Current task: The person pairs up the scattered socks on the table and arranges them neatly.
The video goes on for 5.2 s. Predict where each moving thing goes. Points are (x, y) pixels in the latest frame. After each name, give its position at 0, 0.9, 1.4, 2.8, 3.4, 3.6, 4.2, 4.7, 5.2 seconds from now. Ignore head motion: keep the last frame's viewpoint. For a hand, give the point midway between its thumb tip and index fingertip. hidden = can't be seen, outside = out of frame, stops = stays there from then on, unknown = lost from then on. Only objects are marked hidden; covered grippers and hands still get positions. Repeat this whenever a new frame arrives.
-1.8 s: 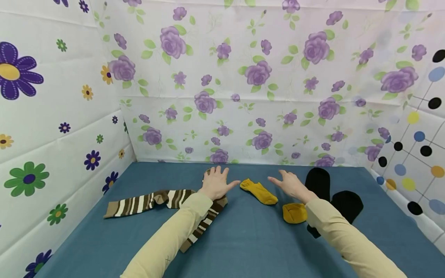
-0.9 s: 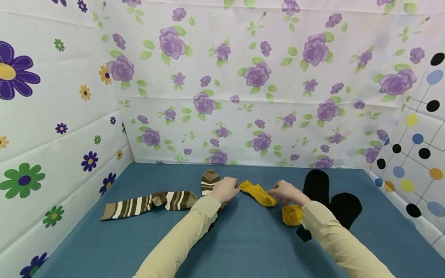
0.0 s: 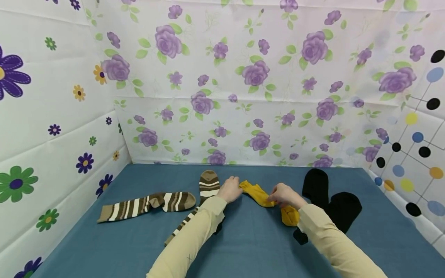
yellow ankle sock: (257, 194) (257, 194) (257, 194) (252, 195) (249, 197) stops
left hand: (238, 184) (238, 183) (237, 187) (231, 190) (229, 193) (229, 196) (228, 198) (229, 192) (238, 191)
right hand: (265, 198) (265, 199) (266, 196) (261, 190) (258, 191) (259, 191) (260, 194) (263, 190) (271, 188)

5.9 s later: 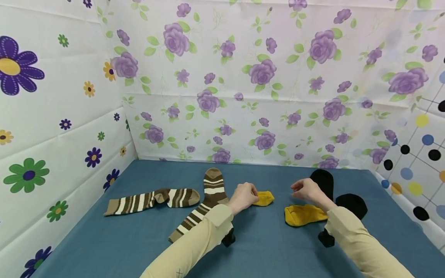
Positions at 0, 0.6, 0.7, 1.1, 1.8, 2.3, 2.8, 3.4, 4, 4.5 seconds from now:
yellow ankle sock: (305, 215) (305, 215) (305, 215) (305, 215) (303, 217) (296, 218) (293, 218) (287, 218) stops
left hand: (254, 197) (268, 207) (270, 208) (276, 211) (280, 213) (276, 209) (279, 213) (272, 210) (293, 216) (304, 222)
right hand: (288, 191) (298, 197) (299, 197) (301, 200) (300, 204) (296, 204) (297, 208) (289, 208) (300, 203) (303, 201)

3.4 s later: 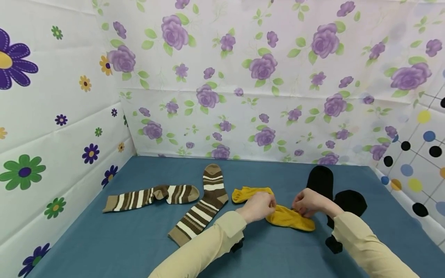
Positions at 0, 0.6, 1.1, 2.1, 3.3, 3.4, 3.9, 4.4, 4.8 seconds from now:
yellow ankle sock: (291, 219) (292, 216) (292, 216) (287, 213) (302, 208) (298, 208) (289, 208) (296, 199) (290, 193)
left hand: (272, 207) (293, 213) (303, 219) (307, 223) (288, 199) (287, 197) (282, 187) (283, 178) (276, 174)
right hand: (288, 205) (300, 199) (303, 198) (307, 199) (291, 204) (289, 203) (281, 201) (278, 198) (280, 194)

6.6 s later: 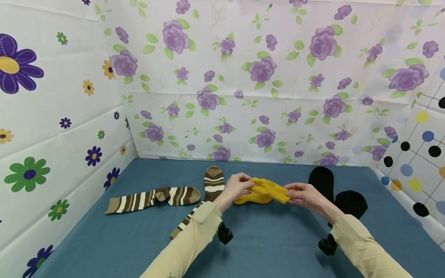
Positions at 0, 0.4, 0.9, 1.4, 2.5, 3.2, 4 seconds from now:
yellow ankle sock: (269, 189) (265, 191) (259, 189) (256, 189) (256, 191) (257, 193) (257, 195)
left hand: (251, 182) (245, 188) (239, 188) (236, 188) (239, 186) (248, 192) (245, 198)
right hand: (281, 189) (277, 187) (272, 184) (268, 184) (266, 183) (259, 188) (260, 195)

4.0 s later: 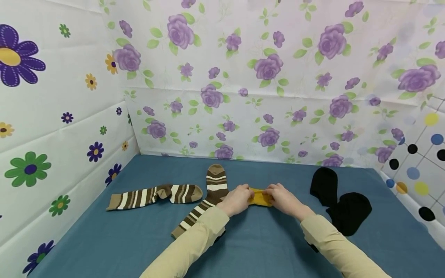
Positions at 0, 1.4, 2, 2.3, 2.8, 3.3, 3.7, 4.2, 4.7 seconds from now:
yellow ankle sock: (258, 201) (255, 200) (256, 199) (256, 199) (257, 199) (256, 198) (256, 199) (256, 196) (255, 189)
yellow ankle sock: (259, 195) (257, 195) (257, 194) (258, 194) (258, 195) (257, 193) (257, 194) (256, 192) (256, 185)
left hand: (248, 197) (248, 186) (245, 184) (248, 184) (246, 194) (245, 194) (243, 196) (242, 193) (241, 189)

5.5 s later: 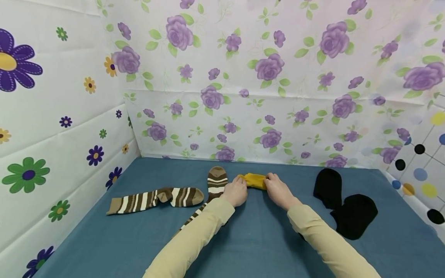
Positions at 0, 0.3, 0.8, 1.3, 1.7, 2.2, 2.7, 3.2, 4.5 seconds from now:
left hand: (243, 185) (243, 183) (242, 183) (243, 182) (242, 181) (244, 180) (246, 177) (248, 180) (273, 191)
right hand: (261, 184) (260, 182) (259, 183) (259, 181) (260, 180) (260, 178) (267, 172) (277, 171) (299, 173)

